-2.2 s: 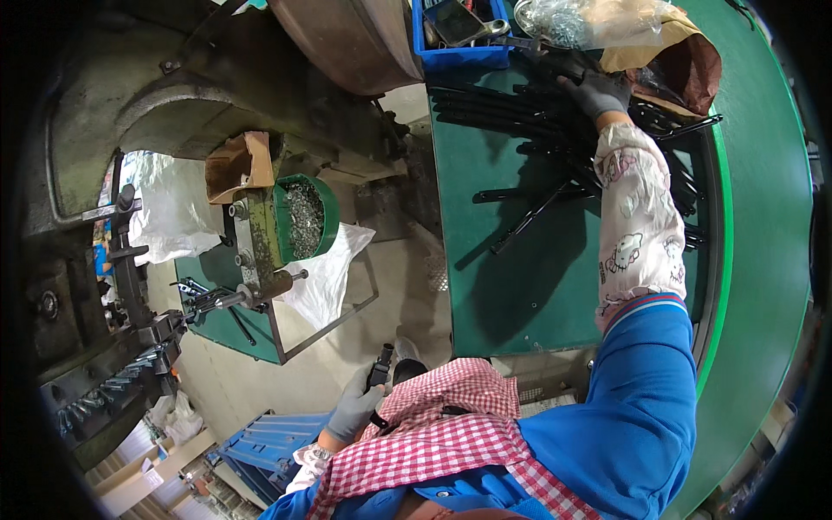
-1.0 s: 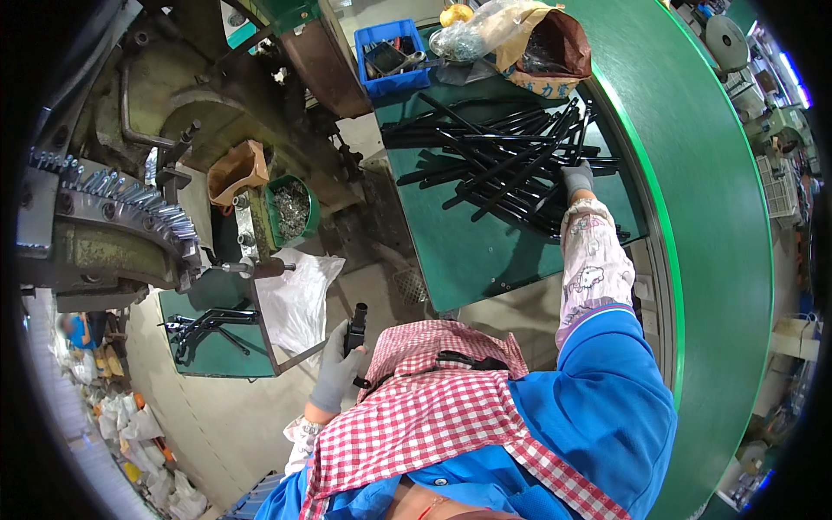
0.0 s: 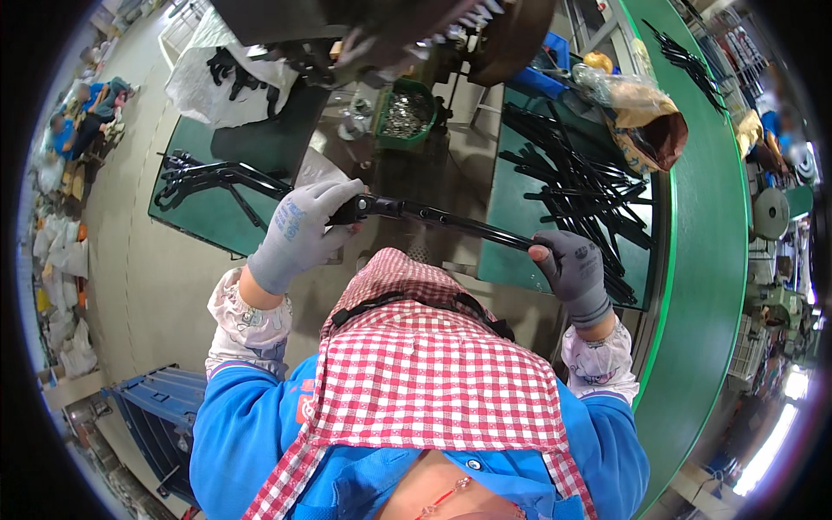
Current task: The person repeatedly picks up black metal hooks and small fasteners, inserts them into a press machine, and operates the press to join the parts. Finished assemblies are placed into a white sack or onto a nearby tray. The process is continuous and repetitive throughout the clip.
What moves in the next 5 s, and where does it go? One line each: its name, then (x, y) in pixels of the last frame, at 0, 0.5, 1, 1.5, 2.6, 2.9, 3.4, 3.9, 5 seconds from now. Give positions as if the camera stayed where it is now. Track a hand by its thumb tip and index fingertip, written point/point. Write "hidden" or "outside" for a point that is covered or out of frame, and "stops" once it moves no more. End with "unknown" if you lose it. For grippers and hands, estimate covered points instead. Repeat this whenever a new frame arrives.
black plastic hook: (354, 208) (287, 168) (316, 100) (326, 100) (341, 63) (249, 112) (180, 168) hidden hidden
bent black metal tube: (501, 235) (411, 187) (436, 137) (444, 147) (402, 179) (254, 180) (245, 185) hidden hidden
left hand: (354, 229)/(361, 189) (291, 182)/(295, 148) (311, 116)/(323, 84) (317, 116)/(334, 88) (420, 246)/(430, 256) (259, 171)/(271, 172) (236, 178)/(212, 172) (291, 98)/(289, 103) (365, 247)/(367, 220)
right hand: (524, 250)/(538, 247) (424, 197)/(448, 198) (442, 148)/(474, 154) (451, 153)/(483, 172) (432, 125)/(442, 129) (441, 132)/(449, 124) (437, 132)/(448, 123) (367, 120)/(369, 113) (567, 209)/(563, 198)

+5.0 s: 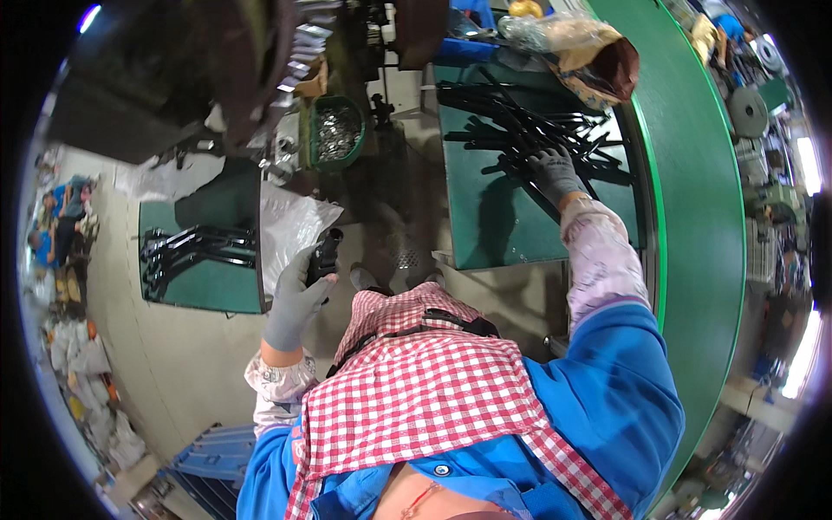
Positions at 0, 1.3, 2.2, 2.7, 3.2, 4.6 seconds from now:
black plastic hook: (324, 256) (254, 161) (226, 129) (198, 136) (146, 248) hidden
bent black metal tube: (543, 175) (314, 136) (320, 230) (328, 205) (208, 238) hidden
left hand: (332, 277)/(327, 250) (249, 183)/(245, 150) (275, 200)/(268, 172) (352, 238)/(371, 245) (206, 244)/(211, 248) (204, 245)/(204, 225)
right hand: (533, 170)/(526, 160) (293, 163)/(291, 132) (346, 123)/(356, 110) (375, 130)/(383, 119) (386, 140)/(391, 129) (285, 154)/(295, 140)

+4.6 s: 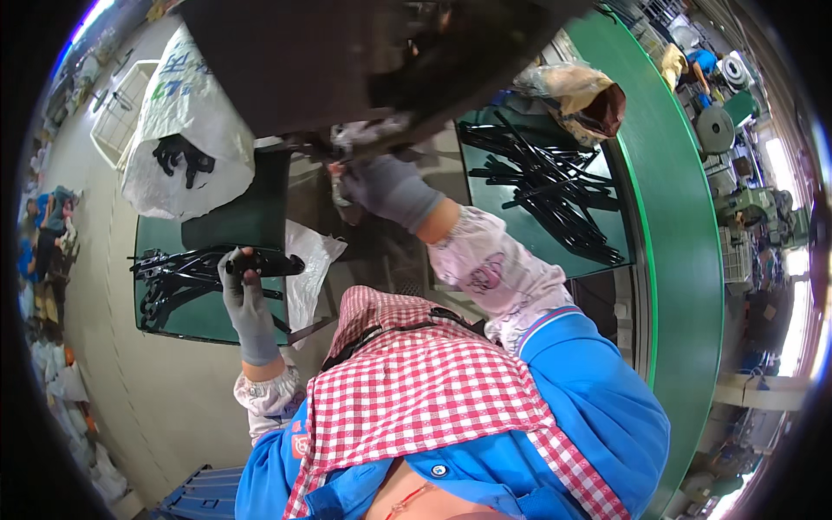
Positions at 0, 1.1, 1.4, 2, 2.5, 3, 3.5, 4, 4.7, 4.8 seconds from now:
black plastic hook: (264, 264) (369, 284) (341, 282) (309, 234) (323, 182) (332, 178) (306, 152) (298, 147) (139, 324) (159, 335)
bent black metal tube: hidden (520, 207) (479, 226) (428, 211) (435, 174) (454, 178) (445, 218) (433, 230) (220, 314) (238, 334)
left hand: (245, 271)/(244, 249) (383, 301)/(369, 267) (361, 303)/(350, 260) (316, 245)/(308, 218) (331, 194)/(323, 173) (331, 193)/(334, 169) (321, 183)/(329, 156) (460, 269)/(472, 256) (211, 302)/(212, 301) (222, 311)/(218, 314)
right hand: (345, 180)/(352, 167) (488, 231)/(481, 212) (417, 264)/(422, 232) (346, 236)/(366, 210) (366, 193)/(360, 160) (362, 198)/(375, 183) (364, 197)/(378, 187) (357, 198)/(373, 188) (407, 165)/(410, 154) (408, 167)/(412, 153)

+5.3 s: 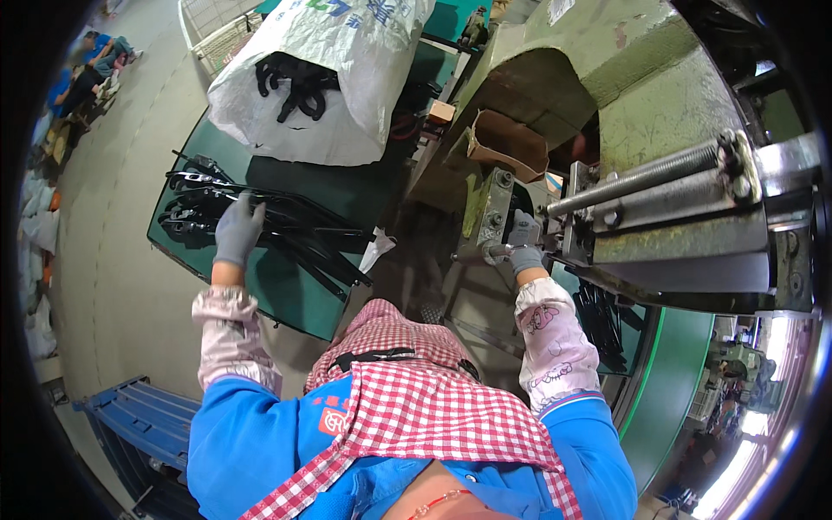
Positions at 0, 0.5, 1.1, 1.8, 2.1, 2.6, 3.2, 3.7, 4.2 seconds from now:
black plastic hook: hidden hidden (349, 237) (436, 321) (503, 348) (525, 348) (511, 343) (507, 350) (487, 261)
bent black metal tube: hidden hidden hidden hidden hidden hidden (594, 333) (588, 339) (588, 279)
left hand: (269, 206)/(255, 195) (375, 147)/(373, 139) (291, 258)/(322, 235) (403, 364)/(424, 327) (456, 334)/(459, 314) (527, 360)/(518, 338) (504, 357)/(510, 325) (491, 351)/(495, 324) (474, 267)/(481, 240)
right hand: (513, 228)/(512, 221) (510, 228)/(508, 220) (512, 243)/(511, 231) (489, 227)/(491, 214) (581, 321)/(541, 312) (563, 323)/(567, 309) (576, 324)/(578, 313) (543, 341)/(544, 331) (532, 280)/(546, 260)

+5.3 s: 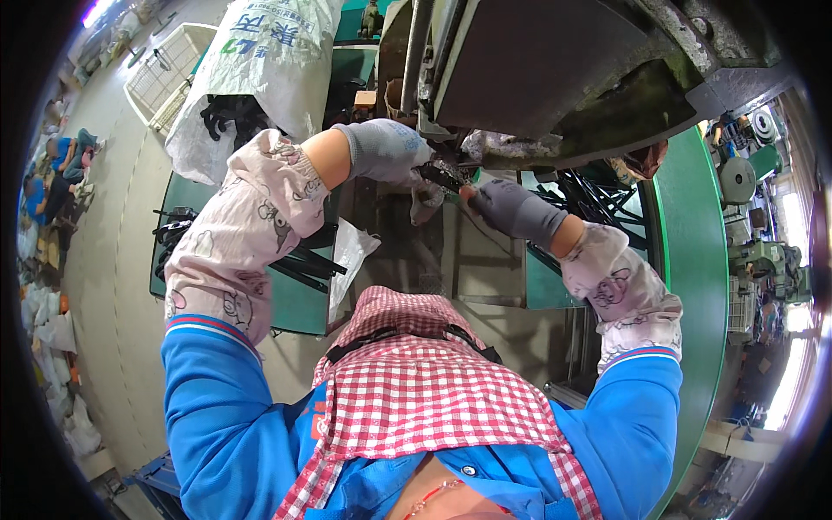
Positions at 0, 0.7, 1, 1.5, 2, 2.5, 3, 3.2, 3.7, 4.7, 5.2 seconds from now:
black plastic hook: (413, 161) (400, 134) (331, 150) (196, 189) stops
bent black metal tube: (526, 224) (487, 244) (449, 247) (269, 228) hidden hidden hidden hidden hidden hidden hidden
black plastic hook: hidden hidden hidden hidden hidden (290, 231) (434, 352) (439, 344) (422, 305) (344, 268) (331, 243)
bent black metal tube: hidden hidden hidden hidden hidden hidden (584, 277) (586, 278) (648, 278) (557, 219) (537, 203)
left hand: (413, 185)/(409, 162) (513, 261)/(520, 262) (467, 261)/(475, 258) (268, 209)/(262, 214) (289, 135)/(284, 124) (228, 220)/(247, 215) (431, 344)/(440, 328) (443, 338)/(431, 303) (439, 307)/(432, 266) (349, 276)/(353, 244) (332, 250)/(334, 221)
right hand: (459, 188)/(478, 205) (451, 161)/(460, 164) (462, 170)/(464, 169) (463, 188)/(467, 179) (462, 182)/(463, 174) (452, 173)/(444, 161) (479, 227)/(481, 217) (534, 251)/(545, 240) (650, 252)/(635, 230) (705, 224)/(706, 206) (627, 216)/(615, 188)

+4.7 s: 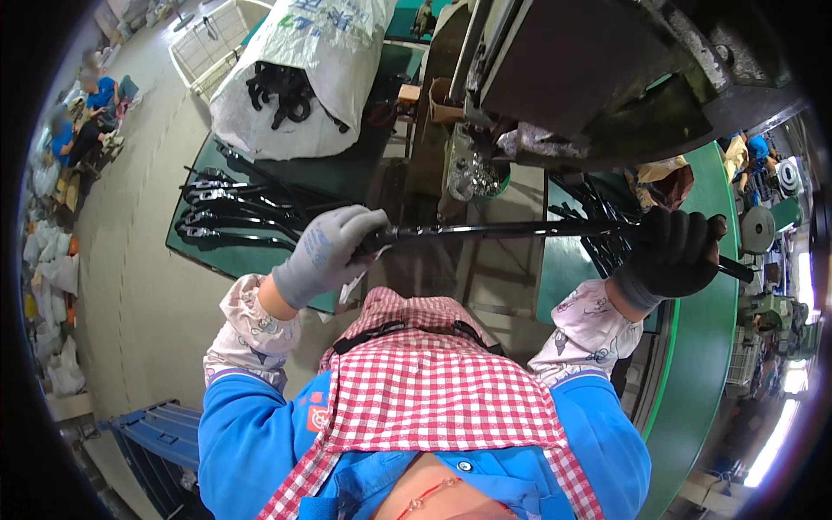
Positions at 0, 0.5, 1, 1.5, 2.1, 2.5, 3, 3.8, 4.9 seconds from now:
black plastic hook: (369, 242) (361, 216) (404, 209) (406, 203) (432, 171) (435, 162) (438, 157) (456, 114) hidden
bent black metal tube: (578, 227) (562, 204) (537, 236) (542, 225) (562, 195) (564, 188) (563, 208) (512, 245) hidden
left hand: (371, 251)/(383, 219) (360, 224)/(368, 196) (395, 212)/(409, 189) (402, 211)/(413, 182) (430, 184)/(429, 158) (438, 179)/(431, 154) (438, 176)/(436, 149) (544, 301)/(544, 304) (346, 124)/(328, 112)
right hand: (716, 247)/(719, 228) (644, 232)/(635, 204) (463, 239)/(477, 215) (479, 227)/(492, 210) (497, 198)/(508, 179) (493, 188)/(501, 166) (488, 191)/(497, 189) (485, 172)/(491, 164) (484, 205)/(490, 192)

